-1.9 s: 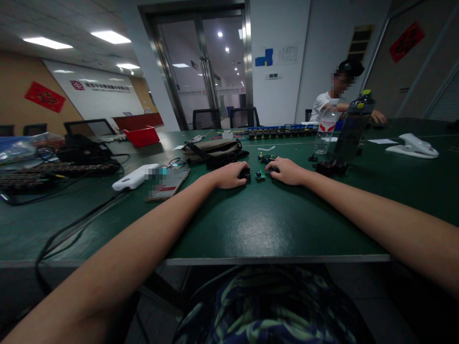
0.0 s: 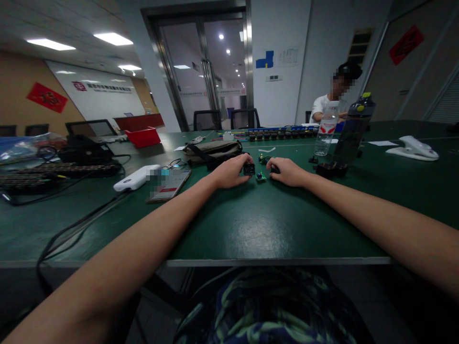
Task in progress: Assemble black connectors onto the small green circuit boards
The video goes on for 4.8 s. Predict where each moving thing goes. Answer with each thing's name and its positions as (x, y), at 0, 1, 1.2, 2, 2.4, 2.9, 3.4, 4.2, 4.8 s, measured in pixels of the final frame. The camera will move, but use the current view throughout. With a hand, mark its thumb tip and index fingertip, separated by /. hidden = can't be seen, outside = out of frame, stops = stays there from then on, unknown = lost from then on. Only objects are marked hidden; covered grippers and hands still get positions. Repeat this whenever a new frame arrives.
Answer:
right hand: (271, 175)/(266, 171) (267, 175)/(256, 175) (267, 174)/(260, 177) (264, 176)/(259, 171) (263, 182)/(262, 179) (264, 182)/(264, 182) (264, 181)/(264, 180) (264, 182)/(257, 179) (266, 179)/(261, 176)

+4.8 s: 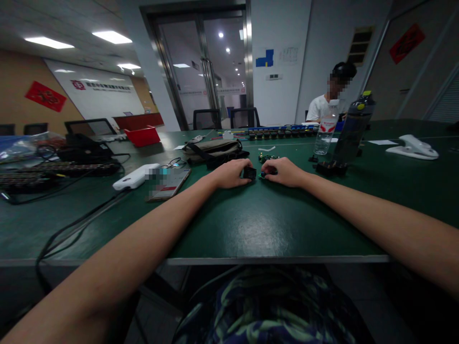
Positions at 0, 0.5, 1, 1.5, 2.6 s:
left hand: (249, 182)/(251, 171) (243, 182)/(249, 170) (246, 181)/(248, 171) (242, 179)/(248, 169) (262, 179)/(258, 172)
right hand: (266, 178)/(261, 175) (270, 173)/(262, 170) (273, 177)/(267, 172) (275, 168)/(267, 163) (265, 173)/(265, 173)

